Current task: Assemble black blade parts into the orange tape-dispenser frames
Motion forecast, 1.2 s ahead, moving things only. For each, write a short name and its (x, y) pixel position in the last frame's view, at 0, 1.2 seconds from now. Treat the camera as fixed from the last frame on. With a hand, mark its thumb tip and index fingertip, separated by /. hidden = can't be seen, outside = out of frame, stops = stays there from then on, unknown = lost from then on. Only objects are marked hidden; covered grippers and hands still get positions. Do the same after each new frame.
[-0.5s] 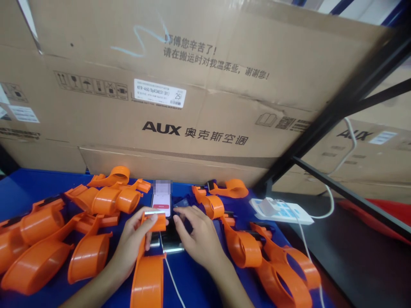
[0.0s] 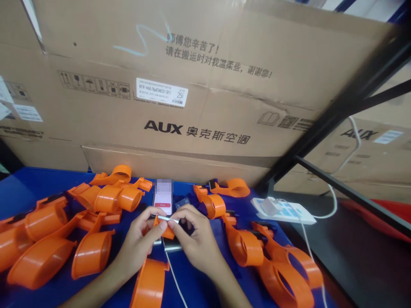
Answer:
black metal blade: (167, 218) (163, 237)
left hand: (165, 220)/(164, 217) (150, 207)/(156, 208)
right hand: (171, 219)/(171, 223) (168, 239)/(168, 240)

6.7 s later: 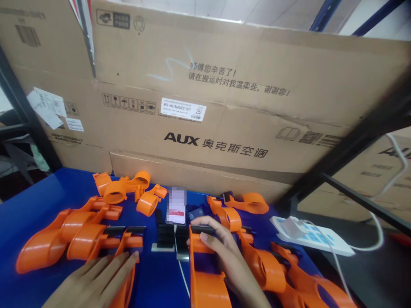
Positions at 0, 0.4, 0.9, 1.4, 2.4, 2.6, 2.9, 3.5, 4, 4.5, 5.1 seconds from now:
orange tape-dispenser frame: (207, 281) (198, 280) (186, 280) (173, 266) (153, 262) (155, 266) (158, 267) (163, 271) (164, 272) (180, 274) (169, 276)
orange tape-dispenser frame: hidden (112, 260) (123, 247) stops
orange tape-dispenser frame: (46, 247) (39, 247) (61, 243) stops
black metal blade: (203, 229) (196, 232) (188, 228) (177, 216) (165, 210) (167, 213) (169, 215) (171, 218) (173, 220) (177, 222) (176, 228)
black metal blade: hidden (138, 222) (150, 216) stops
dark blue plastic film: hidden hidden (187, 260) (179, 237) (210, 232) (230, 247) (230, 251) hidden hidden (243, 257) (243, 257)
right hand: (200, 229)/(194, 225) (194, 232)/(188, 228) (185, 234)/(186, 216) (183, 227)/(185, 228) (216, 219)/(212, 209) (240, 224)/(234, 215) (240, 228)/(234, 226) (213, 220)/(214, 238) (220, 216)/(221, 234) (189, 237)/(185, 215) (195, 233)/(185, 232)

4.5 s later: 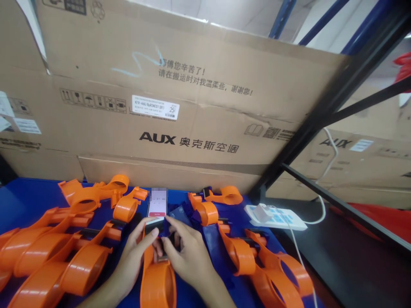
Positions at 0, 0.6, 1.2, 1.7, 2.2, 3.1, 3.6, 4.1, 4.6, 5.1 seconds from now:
orange tape-dispenser frame: (157, 276) (146, 281) (145, 278) (147, 275) (148, 273) (150, 275) (138, 282) (143, 279) (147, 275) (146, 271)
black metal blade: (155, 223) (154, 230) (149, 226) (151, 226) (150, 226) (154, 227) (146, 228) (149, 225) (152, 222) (150, 220)
right hand: (167, 237)/(163, 215) (172, 231)/(163, 233) (190, 210)/(192, 205) (191, 214)/(190, 215) (192, 222)/(188, 219) (175, 227)/(171, 237) unknown

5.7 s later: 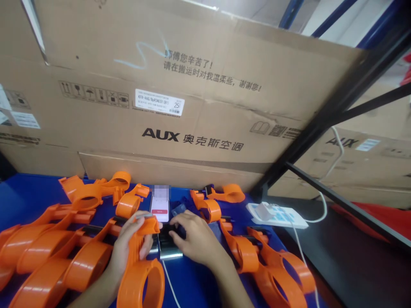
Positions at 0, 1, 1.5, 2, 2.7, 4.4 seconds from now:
orange tape-dispenser frame: (141, 275) (147, 275) (131, 277) (139, 255) (189, 204) hidden
orange tape-dispenser frame: (89, 261) (89, 261) (89, 261) (89, 261) (89, 261) (103, 251)
black metal blade: (149, 216) (161, 218) hidden hidden hidden hidden
black metal blade: (120, 221) (120, 221) (120, 221) (120, 221) (120, 221) (159, 198)
left hand: (144, 216)/(151, 216) (155, 218)/(156, 216) (136, 215)/(144, 211) (129, 208)/(141, 211) (158, 269)/(155, 239) (113, 257)/(103, 245)
right hand: (174, 231)/(172, 227) (176, 215)/(175, 220) (178, 249)/(174, 255) (159, 295)/(153, 235) (196, 215)/(188, 214) (160, 236)/(160, 214)

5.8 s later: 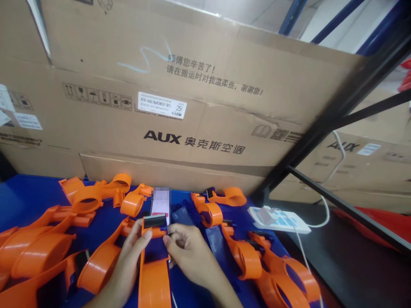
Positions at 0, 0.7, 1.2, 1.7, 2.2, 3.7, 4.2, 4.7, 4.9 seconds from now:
orange tape-dispenser frame: (154, 274) (151, 277) (148, 277) (146, 282) (144, 285) (152, 282) (142, 289) (149, 284) (151, 286)
black metal blade: (155, 222) (151, 224) (148, 223) (150, 228) (151, 233) (152, 228) (148, 233) (153, 231) (154, 232)
dark blue plastic film: (156, 248) (155, 249) (153, 247) (160, 249) (218, 247) stops
right hand: (163, 233)/(167, 246) (165, 235)/(175, 251) (163, 236)/(167, 253) (167, 243)/(161, 245) (225, 220)/(222, 219) (165, 240)/(162, 214) (165, 243)/(161, 217) (164, 243)/(162, 220) (168, 244)/(162, 223)

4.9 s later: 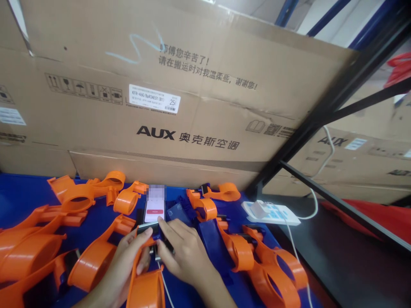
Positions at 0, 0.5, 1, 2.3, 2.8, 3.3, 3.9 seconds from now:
orange tape-dispenser frame: (145, 281) (141, 286) (142, 285) hidden (139, 285) (127, 290) (131, 292)
black metal blade: (148, 228) (153, 238) (153, 235) hidden (153, 226) (180, 218) hidden
left hand: (153, 227)/(145, 251) (155, 235)/(162, 251) (157, 233)/(158, 248) unknown
right hand: (162, 239)/(156, 219) (196, 208)/(188, 213) (201, 204)/(199, 202) (169, 239)/(166, 234) (165, 231)/(162, 227) (181, 219)/(182, 226) (170, 250)/(168, 248)

